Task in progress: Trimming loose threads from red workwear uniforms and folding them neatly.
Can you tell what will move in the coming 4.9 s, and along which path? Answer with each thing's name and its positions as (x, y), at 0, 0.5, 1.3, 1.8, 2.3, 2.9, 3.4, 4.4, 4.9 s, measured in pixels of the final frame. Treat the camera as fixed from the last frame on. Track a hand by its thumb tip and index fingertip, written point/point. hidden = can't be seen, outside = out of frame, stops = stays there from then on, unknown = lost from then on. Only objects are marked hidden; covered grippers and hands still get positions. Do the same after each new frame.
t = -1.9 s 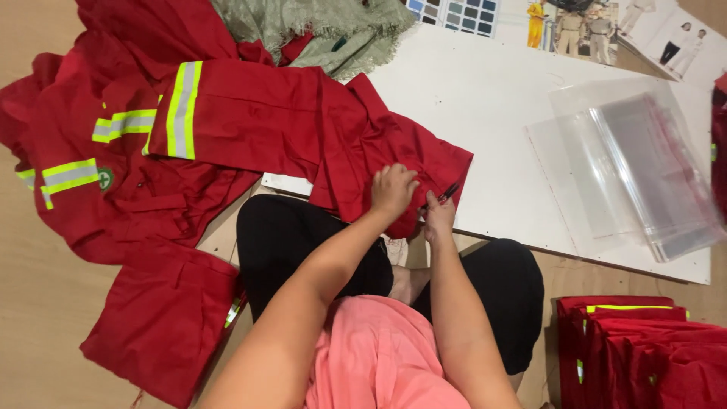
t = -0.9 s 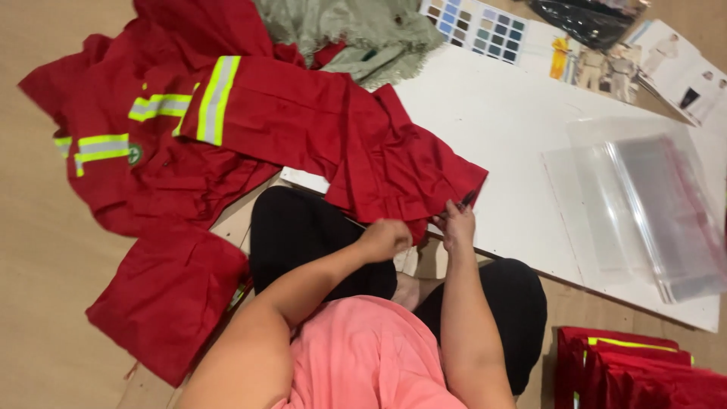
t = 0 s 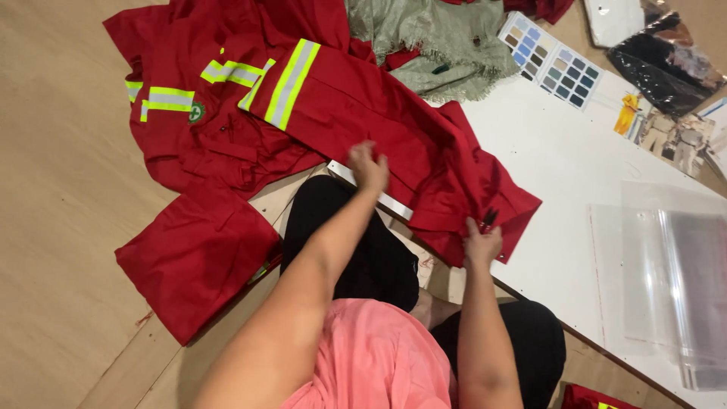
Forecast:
red and black thread snips: (488, 220) (500, 218) (547, 243) (486, 214) (514, 214) (498, 218) (503, 211) (482, 231) (479, 227)
left hand: (384, 156)/(375, 144) (344, 141)/(342, 142) (437, 272)/(424, 270) (442, 221)/(462, 212) (457, 218)/(457, 213) (469, 231)/(465, 235) (465, 219)/(460, 222) stops
right hand: (470, 217)/(482, 229) (483, 215)/(493, 225) (531, 242)/(534, 244) (469, 210)/(477, 207) (501, 210)/(503, 218) (483, 212)/(485, 222) (487, 208)/(490, 216) (479, 239)/(491, 231) (478, 236)/(486, 230)

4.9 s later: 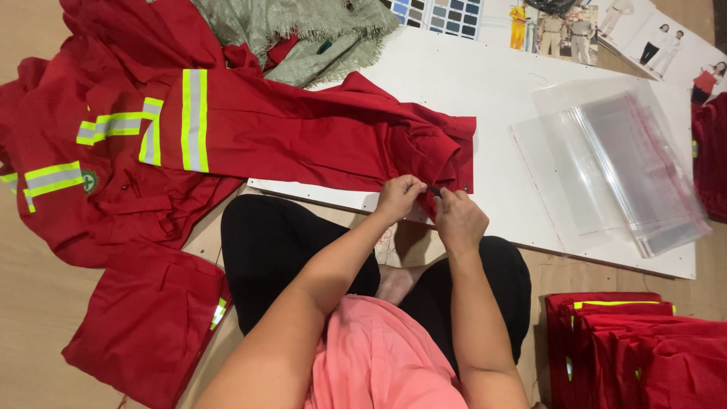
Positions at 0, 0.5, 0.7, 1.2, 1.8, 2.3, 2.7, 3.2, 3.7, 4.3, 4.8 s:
red and black thread snips: (435, 191) (435, 194) (435, 193) (436, 192) (440, 199) (457, 182) (437, 196) (418, 192) (437, 184) (424, 207) (408, 215)
left hand: (423, 187)/(423, 191) (424, 186)/(423, 190) (424, 187)/(424, 190) (423, 187)/(423, 191) (421, 185)/(424, 185) (393, 247)/(389, 248) (423, 196)/(418, 190) (398, 206)/(398, 205) (387, 201)/(386, 203) (396, 214)/(394, 212) (384, 216)/(389, 218)
right hand: (437, 200)/(443, 191) (436, 204)/(443, 193) (436, 203)/(444, 192) (438, 200)/(445, 192) (440, 206)/(446, 199) (444, 182)/(444, 189) (421, 195)/(421, 196) (403, 195)/(412, 188) (427, 183)/(426, 190) (410, 213)/(415, 206) (413, 227)/(413, 227)

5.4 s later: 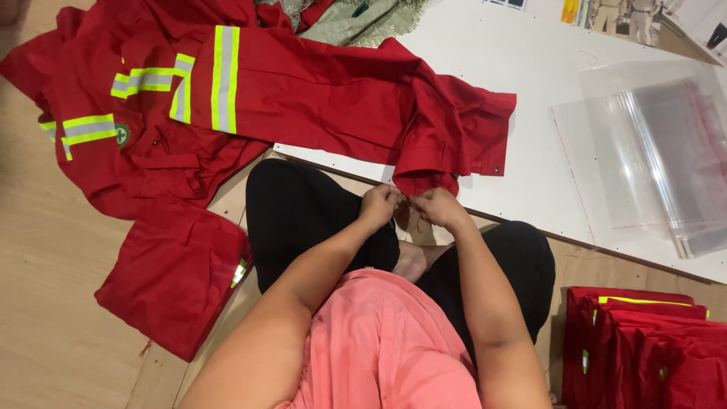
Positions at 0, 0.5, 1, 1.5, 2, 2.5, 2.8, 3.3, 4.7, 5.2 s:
red work trousers with reflective stripes: (344, 100) (349, 101) (348, 100) (348, 101) (343, 102) (349, 102) (347, 108) (340, 112) (436, 162) (441, 154)
red and black thread snips: (411, 200) (408, 199) (414, 201) (477, 189) (471, 191) (510, 191) (530, 186) (523, 184) (594, 207) (594, 207)
left hand: (394, 195)/(399, 196) (396, 198)/(401, 200) (393, 203)/(395, 205) (434, 198)/(424, 211) (392, 162)/(393, 167) (375, 161)/(374, 163) (376, 171)/(362, 164) (373, 168)/(357, 160) (293, 133)/(287, 136) (297, 120)/(291, 115)
right hand: (413, 202)/(418, 213) (412, 201)/(419, 214) (421, 203)/(429, 216) (457, 211)/(472, 207) (455, 215)/(466, 207) (499, 198)/(498, 193) (525, 200)/(533, 191) (518, 198)/(531, 188) (538, 164)/(550, 146) (520, 152)/(517, 151)

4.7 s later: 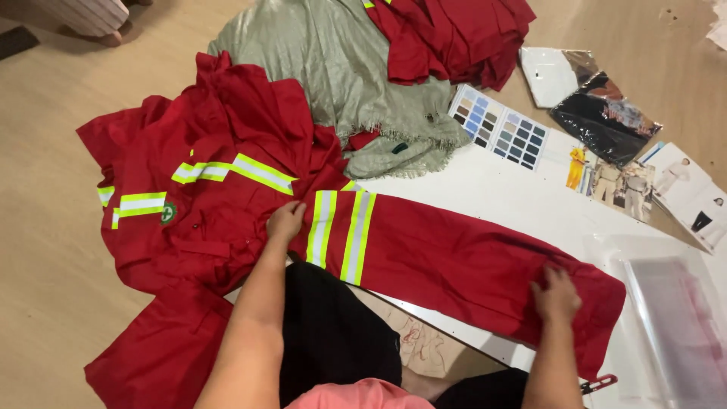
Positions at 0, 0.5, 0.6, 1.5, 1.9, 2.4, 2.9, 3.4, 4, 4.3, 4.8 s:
red work trousers with reflective stripes: (437, 259) (443, 252) (447, 253) (476, 244) (468, 257) (462, 259) (499, 221) (467, 249) (418, 220) (411, 215) (425, 216)
left hand: (306, 204)/(298, 204) (313, 195)/(308, 189) (304, 197)/(299, 188) (288, 172)/(289, 184) (283, 173)/(277, 175) (279, 202)/(279, 201) (262, 135)/(272, 125) (271, 176)/(279, 173) (362, 240)/(380, 218) (420, 255)/(438, 248) (423, 238)/(436, 224)
right hand: (533, 281)/(544, 265) (515, 263)/(513, 260) (544, 265)/(538, 268) (626, 295)/(627, 287) (613, 294)/(613, 280) (608, 296)/(606, 289) outside (608, 277)/(606, 274) (425, 278)/(428, 268) (458, 303)/(458, 294) (437, 309)/(468, 286)

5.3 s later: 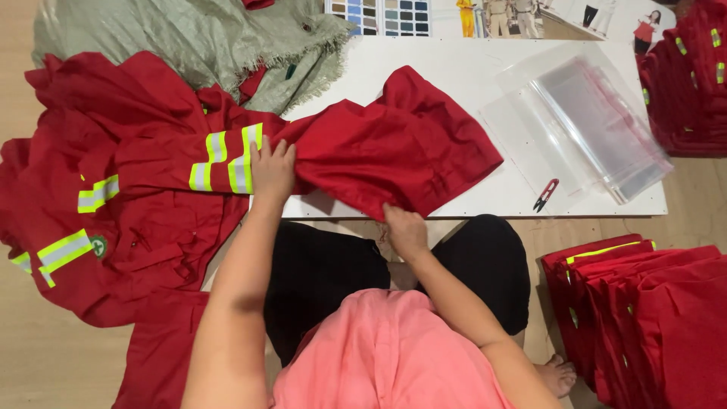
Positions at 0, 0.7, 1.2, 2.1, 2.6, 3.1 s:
red work trousers with reflective stripes: (341, 153) (343, 156) (340, 162) (302, 160) (309, 167) (294, 164)
left hand: (287, 162)/(295, 145) (356, 241)/(350, 238) (350, 256)/(352, 251) (365, 228)/(365, 229) (369, 242)/(372, 244) (403, 229)/(391, 233)
right hand: (391, 220)/(383, 204) (496, 165)/(513, 174) (493, 168)/(490, 173) (373, 230)/(372, 230) (453, 203)/(440, 203) (419, 248)/(411, 235)

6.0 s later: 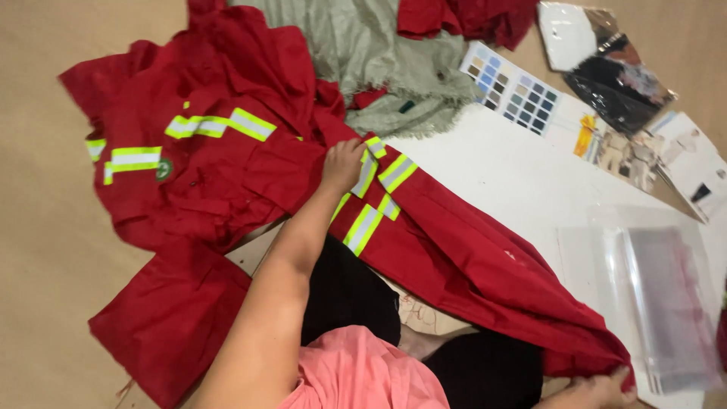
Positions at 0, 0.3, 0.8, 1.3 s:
red work trousers with reflective stripes: (449, 250) (423, 246) stops
left hand: (361, 163)/(366, 150) (363, 168)/(361, 171) (354, 190)/(365, 170) (347, 144)/(339, 148)

